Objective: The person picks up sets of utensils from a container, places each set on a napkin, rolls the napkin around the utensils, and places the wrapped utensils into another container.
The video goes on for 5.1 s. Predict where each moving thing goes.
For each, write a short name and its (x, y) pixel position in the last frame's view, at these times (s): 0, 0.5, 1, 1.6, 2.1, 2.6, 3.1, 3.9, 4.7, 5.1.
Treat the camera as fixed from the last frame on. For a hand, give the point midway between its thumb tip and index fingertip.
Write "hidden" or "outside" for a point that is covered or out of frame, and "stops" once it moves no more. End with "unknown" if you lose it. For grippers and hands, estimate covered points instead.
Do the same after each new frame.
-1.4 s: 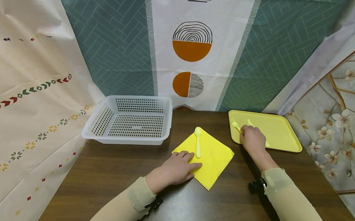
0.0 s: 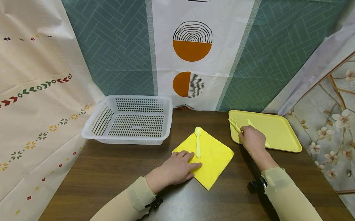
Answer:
pale yellow plastic fork: (240, 130) (239, 129) (238, 128) (234, 127) (231, 128) (228, 129) (223, 131) (215, 136) (209, 140) (208, 141)
right hand: (241, 132) (239, 131) (237, 129) (233, 129) (231, 130) (227, 131) (222, 134) (214, 139) (208, 141) (207, 141)

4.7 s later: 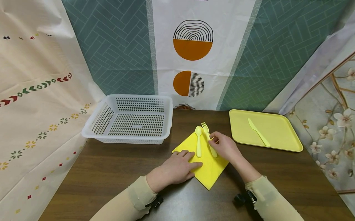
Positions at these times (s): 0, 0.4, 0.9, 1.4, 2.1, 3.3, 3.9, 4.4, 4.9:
right hand: (208, 140) (207, 140) (207, 141) (206, 141) (205, 141) (204, 140) (198, 145) stops

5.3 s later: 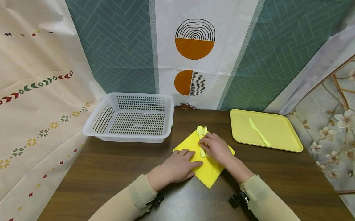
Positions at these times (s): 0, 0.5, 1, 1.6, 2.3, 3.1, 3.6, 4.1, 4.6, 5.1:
right hand: (199, 146) (202, 143) (201, 144) (202, 143) (205, 139) (212, 137) (218, 135) (224, 135) (228, 134) (233, 133)

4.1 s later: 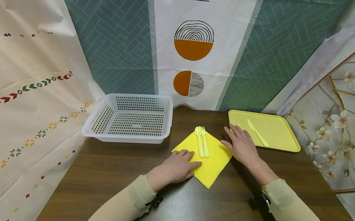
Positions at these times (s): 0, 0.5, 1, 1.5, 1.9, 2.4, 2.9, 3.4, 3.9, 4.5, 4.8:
right hand: (223, 135) (227, 135) (231, 134) (236, 133) (240, 133) (243, 133) (247, 133) (251, 134) (254, 136) (257, 140) (258, 139)

